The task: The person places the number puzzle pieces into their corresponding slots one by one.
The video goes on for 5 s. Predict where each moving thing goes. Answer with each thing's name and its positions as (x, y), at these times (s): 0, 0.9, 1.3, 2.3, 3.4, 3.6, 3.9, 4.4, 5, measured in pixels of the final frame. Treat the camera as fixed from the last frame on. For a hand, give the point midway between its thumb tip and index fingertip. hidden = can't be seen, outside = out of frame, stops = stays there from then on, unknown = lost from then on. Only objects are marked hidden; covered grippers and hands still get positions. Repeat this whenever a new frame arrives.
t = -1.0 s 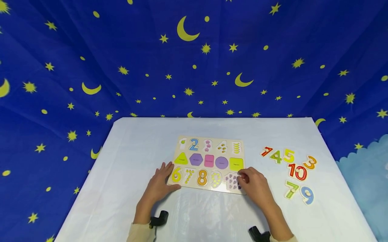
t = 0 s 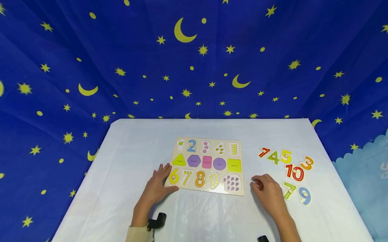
green number 7 puzzle piece: (289, 190) hidden hidden (288, 190) (270, 184) (266, 183) (260, 180) (249, 178) (239, 177)
right hand: (250, 182) (269, 184) (279, 186) (290, 191) (270, 184) (266, 182) (261, 179) (250, 178) (239, 177)

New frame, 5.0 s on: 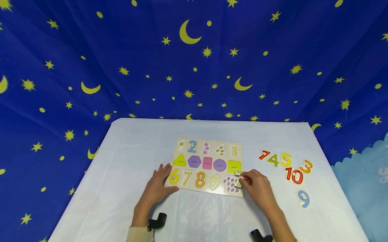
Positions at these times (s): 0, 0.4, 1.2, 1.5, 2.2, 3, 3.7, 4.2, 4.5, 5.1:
green number 7 puzzle piece: (239, 179) (229, 177) (216, 175) (210, 174) (200, 173) (188, 176) stops
right hand: (239, 178) (229, 178) (217, 175) (211, 174) (200, 173) (188, 174) (185, 176) (186, 177) (187, 175) (198, 172)

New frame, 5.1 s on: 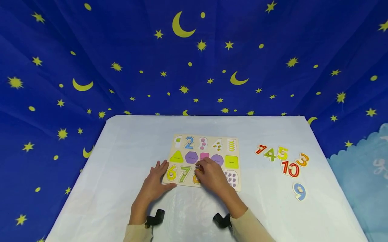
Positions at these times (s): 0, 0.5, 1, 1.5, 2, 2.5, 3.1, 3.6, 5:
right hand: (194, 169) (205, 165) (212, 165) (220, 164) (228, 165) (235, 163) (247, 161) (259, 160) (270, 154)

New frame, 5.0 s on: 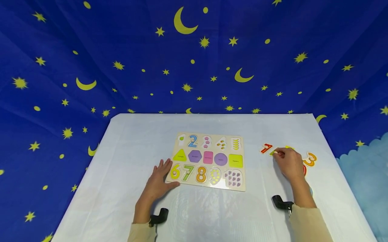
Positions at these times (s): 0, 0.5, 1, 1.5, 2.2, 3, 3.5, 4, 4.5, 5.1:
green number 4 puzzle piece: (275, 153) (268, 151) (260, 151) (249, 149) (238, 146) (226, 144) (220, 143) stops
right hand: (276, 153) (269, 152) (260, 152) (249, 149) (237, 146) (226, 144) (220, 143) (219, 145) (221, 143) (231, 143)

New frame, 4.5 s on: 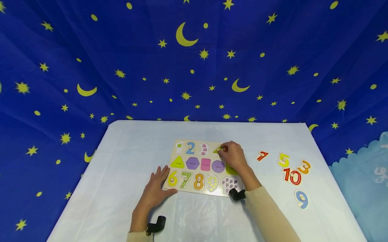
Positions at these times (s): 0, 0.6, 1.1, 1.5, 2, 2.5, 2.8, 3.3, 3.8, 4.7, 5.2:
red number 1 puzzle piece: (263, 156) (263, 156) (263, 156) (262, 156) (261, 155) (261, 155) (260, 155) (253, 154) (240, 152) (226, 150) (216, 150)
right hand: (218, 149) (229, 150) (239, 150) (247, 150) (256, 151) (261, 154) (261, 153) (254, 152) (240, 151) (225, 149) (216, 149)

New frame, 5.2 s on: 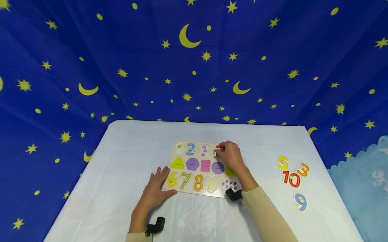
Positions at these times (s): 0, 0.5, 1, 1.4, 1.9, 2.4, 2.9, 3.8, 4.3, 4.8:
red number 1 puzzle piece: (217, 151) (209, 151) (205, 150) (201, 149) (196, 147) (190, 147) (185, 146) (178, 148) stops
right hand: (217, 150) (209, 149) (205, 150) (200, 148) (196, 147) (189, 145) (184, 144) (177, 147) (177, 146) (183, 146)

